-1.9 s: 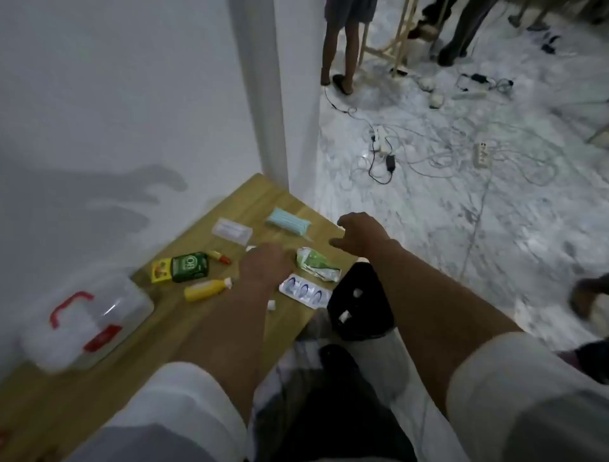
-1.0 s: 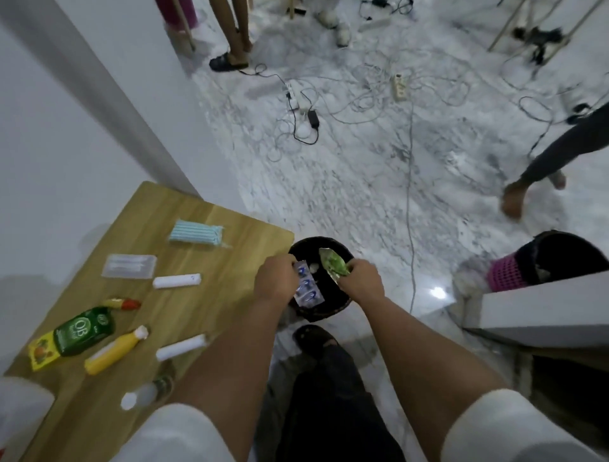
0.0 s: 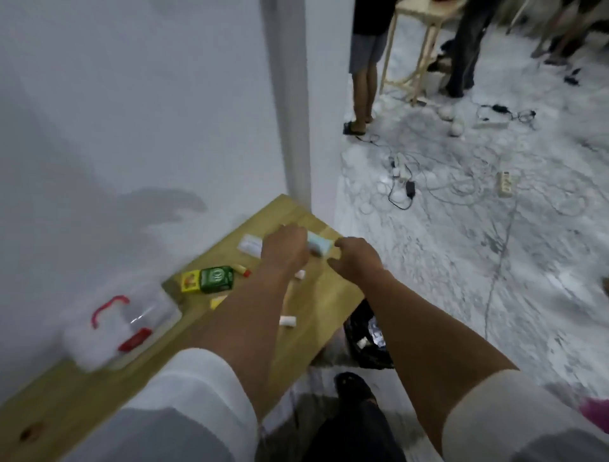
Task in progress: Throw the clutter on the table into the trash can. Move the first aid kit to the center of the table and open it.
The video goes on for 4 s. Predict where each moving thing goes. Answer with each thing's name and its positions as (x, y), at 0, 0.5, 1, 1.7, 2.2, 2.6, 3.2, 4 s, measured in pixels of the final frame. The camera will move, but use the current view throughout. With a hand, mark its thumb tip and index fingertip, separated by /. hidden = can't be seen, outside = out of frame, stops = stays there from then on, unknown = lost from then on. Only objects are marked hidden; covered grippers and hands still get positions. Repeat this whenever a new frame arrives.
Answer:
white first aid kit with red handle: (124, 326) (124, 326) (141, 316) (169, 378) (172, 381) (170, 378) (174, 379) (176, 368)
left hand: (303, 246)/(300, 242) (80, 331)/(73, 329) (111, 331)/(82, 326) (156, 420)/(116, 405) (177, 441)/(118, 417) (178, 430)/(114, 413) (179, 428)/(82, 431) (174, 418)/(112, 411)
right hand: (329, 262)/(337, 249) (121, 309)/(129, 282) (132, 335)/(136, 292) (177, 412)/(177, 367) (199, 418)/(179, 370) (199, 418)/(181, 390) (133, 365)/(135, 356) (191, 291)/(192, 273)

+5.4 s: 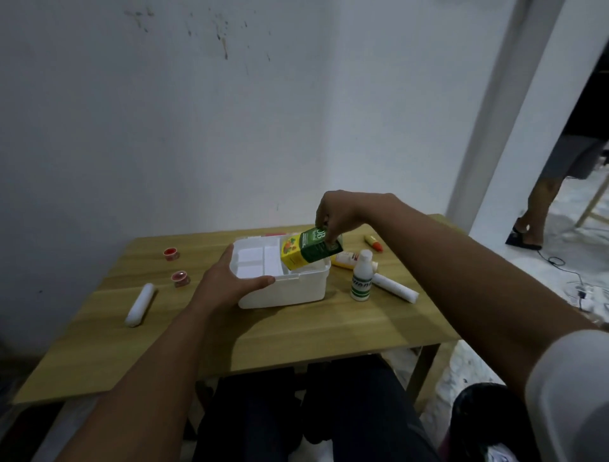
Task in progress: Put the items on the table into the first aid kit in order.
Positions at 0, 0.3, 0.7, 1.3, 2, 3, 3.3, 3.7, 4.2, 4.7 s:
green and yellow box: (310, 248) (307, 247) (288, 261) (293, 258) stops
small clear plastic case: hidden hidden hidden hidden (389, 226) (298, 251) (291, 253) hidden hidden hidden
pack of blue face masks: (463, 249) (463, 249) (463, 249) (463, 249) (463, 249) (463, 249) (463, 249) (463, 249) (463, 249) (480, 251)
right hand: (327, 241)/(319, 226) (322, 241)/(315, 228) (294, 269)/(293, 256) (311, 223)/(313, 220) (404, 248)/(405, 240) (314, 250)/(307, 239) (294, 263)/(290, 250) (290, 262)/(285, 249) (295, 245)/(296, 236) (435, 240)/(440, 233)

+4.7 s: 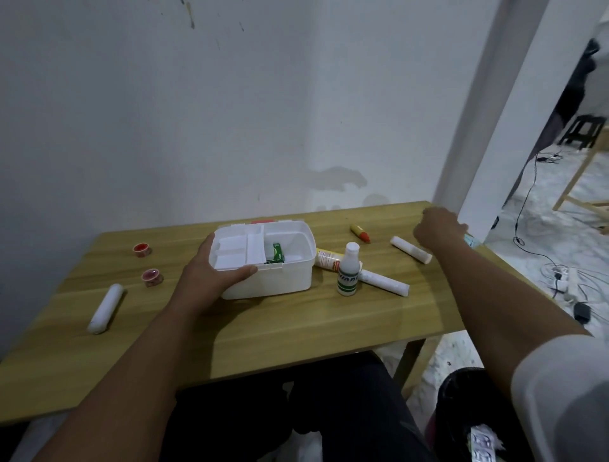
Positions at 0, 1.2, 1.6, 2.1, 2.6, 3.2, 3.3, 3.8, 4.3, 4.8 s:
pack of blue face masks: (468, 240) (289, 247) (275, 256) hidden hidden hidden hidden hidden hidden hidden
yellow bottle with white cap: (329, 260) (329, 260) (329, 260) (329, 260) (329, 260) (333, 247) (330, 235) (295, 212) (295, 240) (290, 236)
right hand: (423, 230)/(428, 222) (310, 247)/(298, 234) (282, 260)/(277, 252) (282, 245)/(283, 244) (342, 255)/(348, 247) (344, 252)/(347, 245) (340, 240)/(342, 229) (307, 199)/(303, 190) (296, 239)/(291, 219) (343, 258)/(354, 246)

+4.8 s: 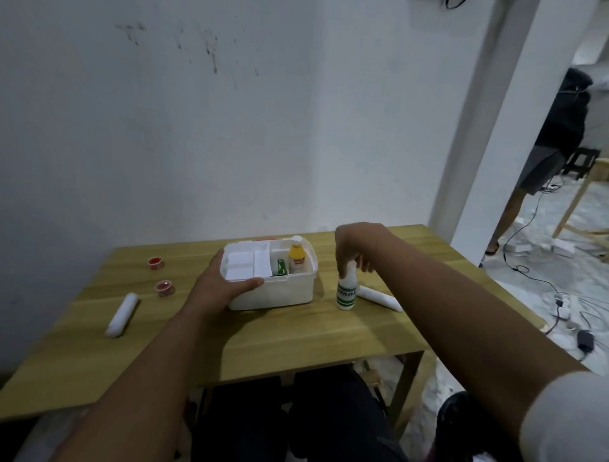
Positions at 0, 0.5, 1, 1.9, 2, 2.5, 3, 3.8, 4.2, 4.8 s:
white bottle with green label: (346, 287) (306, 240) (303, 260) stops
small yellow tube with red cap: (358, 252) (358, 252) (355, 250) (352, 247) (348, 248) (323, 217) (289, 261) (289, 267) stops
white gauze roll: (406, 266) (406, 266) (406, 266) (406, 266) (406, 266) hidden hidden hidden (393, 259) (379, 287)
right hand: (342, 273)/(352, 262) (310, 223)/(314, 213) (302, 262)/(301, 246) (359, 254)/(359, 255) (358, 253)/(357, 256) (329, 221)/(333, 215) (289, 255)/(286, 249) (287, 233)/(286, 233) (395, 261)/(398, 259) (363, 304)/(369, 272)

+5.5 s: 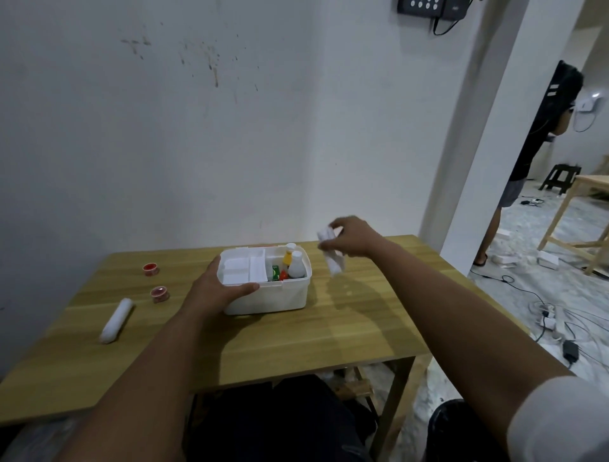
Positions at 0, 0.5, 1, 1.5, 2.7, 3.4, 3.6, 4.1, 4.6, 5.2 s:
white gauze roll: (334, 248) (304, 250) (301, 258) (300, 269) hidden (308, 264) stops
white gauze roll: (328, 251) (295, 254) (295, 259) (293, 270) (298, 267) stops
red tape roll: (150, 269) (150, 269) (150, 269) (150, 269) (150, 269) (150, 269) (150, 269) (153, 266) (156, 273) (160, 280)
pale red tape roll: (160, 293) (160, 293) (160, 293) (160, 293) (160, 293) (167, 292) (159, 288) (156, 276) (162, 280) (169, 281)
left hand: (257, 285)/(233, 254) (256, 286)/(232, 255) (256, 284)/(234, 254) (257, 285)/(231, 255) (259, 272)/(241, 248) (167, 283)/(160, 282) (163, 286)/(156, 287) (167, 278)/(156, 270) (156, 272)/(153, 270) (175, 284)/(166, 281)
right hand: (319, 246)/(329, 228) (288, 246)/(306, 229) (288, 263)/(293, 237) (294, 265)/(292, 259) (290, 282)/(298, 245) (290, 281)/(302, 242) stops

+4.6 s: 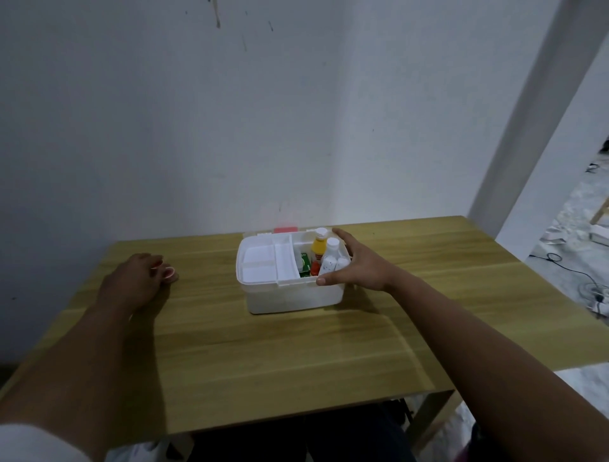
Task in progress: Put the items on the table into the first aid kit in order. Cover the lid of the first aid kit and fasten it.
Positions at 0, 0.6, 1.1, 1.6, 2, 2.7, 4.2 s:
red tape roll: (162, 268) (166, 277) (181, 277) (260, 260) (256, 263) (250, 269) (250, 269)
pale red tape roll: (169, 274) (176, 278) (192, 278) (267, 265) (265, 268) (263, 273) (263, 273)
left hand: (162, 267)/(159, 263) (183, 282)/(172, 278) (200, 284)/(196, 276) (273, 267)/(267, 266) (273, 274)/(263, 268) (144, 296)/(132, 285) (251, 220)/(239, 231)
right hand: (320, 283)/(332, 230) (317, 284)/(331, 231) (315, 287)/(332, 234) (317, 285)/(333, 234) (318, 287)/(333, 234) (318, 286)/(334, 235) (344, 224)/(339, 237)

